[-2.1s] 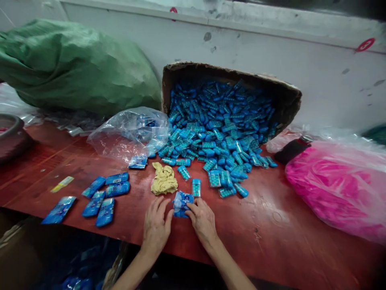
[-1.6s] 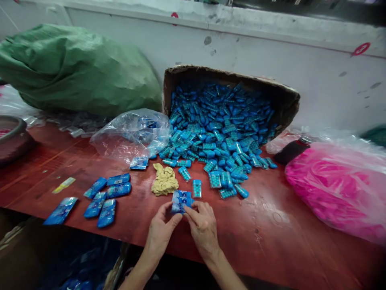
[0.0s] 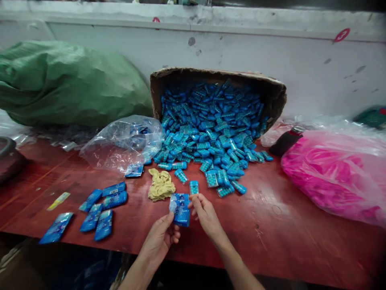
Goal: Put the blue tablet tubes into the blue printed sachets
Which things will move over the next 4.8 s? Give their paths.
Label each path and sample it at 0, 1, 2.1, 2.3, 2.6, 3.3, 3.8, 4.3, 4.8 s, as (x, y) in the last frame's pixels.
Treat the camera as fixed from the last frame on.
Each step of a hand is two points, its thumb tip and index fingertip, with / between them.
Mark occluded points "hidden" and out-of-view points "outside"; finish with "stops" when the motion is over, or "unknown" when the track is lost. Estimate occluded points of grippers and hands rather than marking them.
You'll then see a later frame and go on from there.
blue printed sachet: (180, 214) (183, 223) (178, 216) (177, 217) (179, 217) (177, 217) (181, 217) (182, 226) (185, 226)
blue tablet tube: (194, 188) (194, 188) (191, 194) (197, 189) (196, 211) (196, 215) (192, 224) (185, 235) (189, 233)
left hand: (176, 212)/(176, 219) (181, 217)/(183, 220) (172, 216)/(173, 222) (171, 215)/(172, 221) (175, 214)/(176, 219) (171, 214)/(173, 217) (175, 211)/(179, 210) (181, 215)/(185, 211) (185, 219)/(189, 216)
right hand: (193, 197)/(189, 203) (188, 219)/(189, 198) (193, 202)/(191, 187) (195, 194)/(194, 183) (200, 211)/(200, 195) (200, 223)/(204, 205) (193, 235)/(197, 217) (191, 239)/(196, 209) (195, 235)/(194, 209)

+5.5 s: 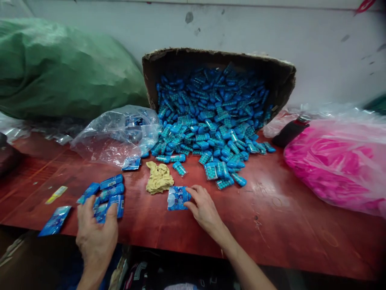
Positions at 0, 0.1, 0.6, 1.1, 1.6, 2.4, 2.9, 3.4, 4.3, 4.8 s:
blue printed sachet: (178, 199) (178, 199) (176, 200) (178, 198) (177, 198) (179, 203) (178, 205) (176, 209) (177, 206) (179, 207)
blue tablet tube: (179, 168) (179, 168) (179, 168) (179, 168) (179, 168) (179, 168) (179, 168) (180, 167) (198, 204) (192, 215)
left hand: (120, 204)/(103, 192) (133, 201)/(125, 189) (162, 190)/(161, 179) (167, 206)/(164, 195) (173, 205)/(168, 197) (179, 203)/(180, 206) (177, 206)/(178, 212) (171, 207)/(171, 215) (175, 207)/(176, 211) (180, 207)/(181, 211)
right hand: (186, 203)/(183, 190) (181, 201)/(179, 188) (181, 202)/(179, 194) (184, 202)/(181, 197) (184, 203)/(179, 201) (184, 204)/(182, 209) (183, 198)/(185, 211) (180, 171)/(179, 166) (203, 200)/(204, 192) (193, 223)/(195, 214)

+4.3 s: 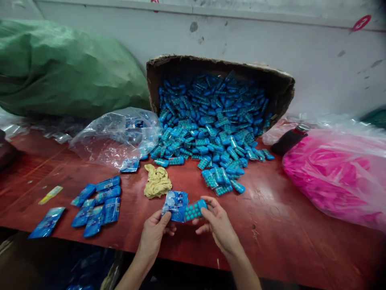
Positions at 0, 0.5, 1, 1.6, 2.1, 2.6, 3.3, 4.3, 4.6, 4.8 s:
blue printed sachet: (174, 212) (176, 213) (179, 219) (179, 221) (152, 214) (134, 207) stops
blue printed sachet: hidden hidden hidden hidden hidden (176, 203) (176, 206) (177, 208) (175, 209) (168, 213)
blue tablet tube: (195, 210) (188, 221) (184, 229) (184, 235) hidden hidden hidden hidden hidden hidden
left hand: (171, 212)/(173, 216) (176, 213)/(177, 217) (180, 219)/(185, 219) (182, 225)/(188, 221) (152, 212)/(158, 212) (149, 214)/(149, 211) (177, 204)/(173, 213) (179, 206)/(178, 207) (180, 209)/(179, 213) (173, 212)/(170, 215)
right hand: (201, 206)/(202, 198) (189, 230)/(192, 221) (185, 234)/(187, 214) (182, 244)/(186, 207) (183, 228)/(180, 209) (182, 206)/(180, 203) (185, 202)/(182, 202) (185, 204)/(184, 213) (190, 196)/(189, 209) (187, 198)/(185, 202)

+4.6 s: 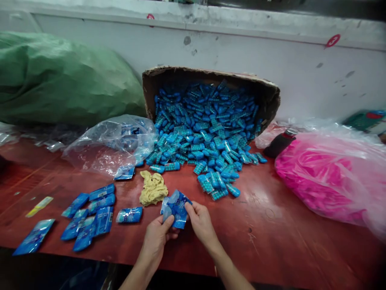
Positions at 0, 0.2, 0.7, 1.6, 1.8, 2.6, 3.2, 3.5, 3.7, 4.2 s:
blue printed sachet: (171, 216) (165, 221) (171, 217) (173, 215) (173, 218) (173, 217) (169, 219) (174, 227) stops
blue tablet tube: (206, 183) (206, 183) (206, 183) (206, 183) (202, 179) (193, 216) (183, 230) (178, 239) (181, 239) (182, 237)
left hand: (177, 216)/(176, 220) (170, 219)/(167, 223) (174, 213)/(174, 216) (175, 213)/(174, 221) (174, 216)/(172, 225) (174, 216)/(175, 223) (175, 215)/(175, 215) (173, 221)/(181, 212) (175, 225)/(185, 216) (180, 225)/(184, 227)
right hand: (187, 202)/(186, 215) (183, 204)/(182, 208) (184, 207)/(181, 205) (190, 194)/(193, 192) (201, 185)/(201, 175) (190, 223)/(198, 208) (185, 240)/(185, 227) (184, 242)/(188, 214) (185, 245)/(190, 208) (185, 242)/(181, 222)

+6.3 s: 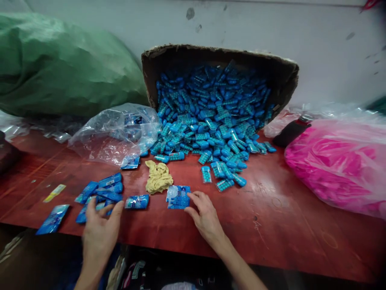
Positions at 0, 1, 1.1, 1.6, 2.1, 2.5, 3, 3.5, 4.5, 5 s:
blue printed sachet: (178, 198) (176, 204) (176, 205) (178, 202) (179, 202) (178, 204) (177, 203) (177, 203) (178, 209) (181, 213)
blue tablet tube: (206, 174) (206, 174) (206, 174) (206, 174) (206, 174) (204, 171) (200, 193) (198, 199) (188, 218) (190, 222)
right hand: (187, 207)/(185, 194) (182, 202)/(180, 203) (182, 201)/(183, 208) (185, 201)/(186, 209) (188, 200)/(188, 210) (199, 178)/(202, 174) (200, 195)/(203, 179) (195, 205)/(204, 189) (192, 224)/(193, 207) (193, 226)/(190, 205)

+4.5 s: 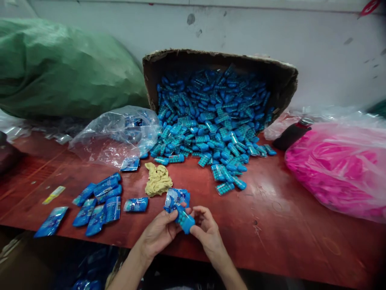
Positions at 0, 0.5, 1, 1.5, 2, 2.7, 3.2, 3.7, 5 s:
blue printed sachet: (177, 213) (180, 217) (178, 215) (184, 217) (183, 214) (185, 213) (183, 218) (184, 222) (89, 229)
blue tablet tube: (186, 222) (189, 226) (190, 221) (191, 226) (191, 222) (193, 221) (192, 224) (191, 230) hidden
left hand: (179, 211)/(184, 206) (184, 217)/(188, 212) (182, 212)/(184, 216) (188, 219)/(190, 218) (186, 212)/(187, 211) (187, 214)/(190, 215) (185, 210)/(187, 213) (189, 217)/(191, 220) (139, 200)/(134, 190)
right hand: (191, 228)/(192, 211) (192, 231)/(189, 209) (189, 228)/(194, 217) (185, 239)/(190, 208) (188, 232)/(194, 225) (189, 231)/(189, 210) (187, 232)/(190, 215) (186, 241)/(189, 210) (160, 183)/(158, 184)

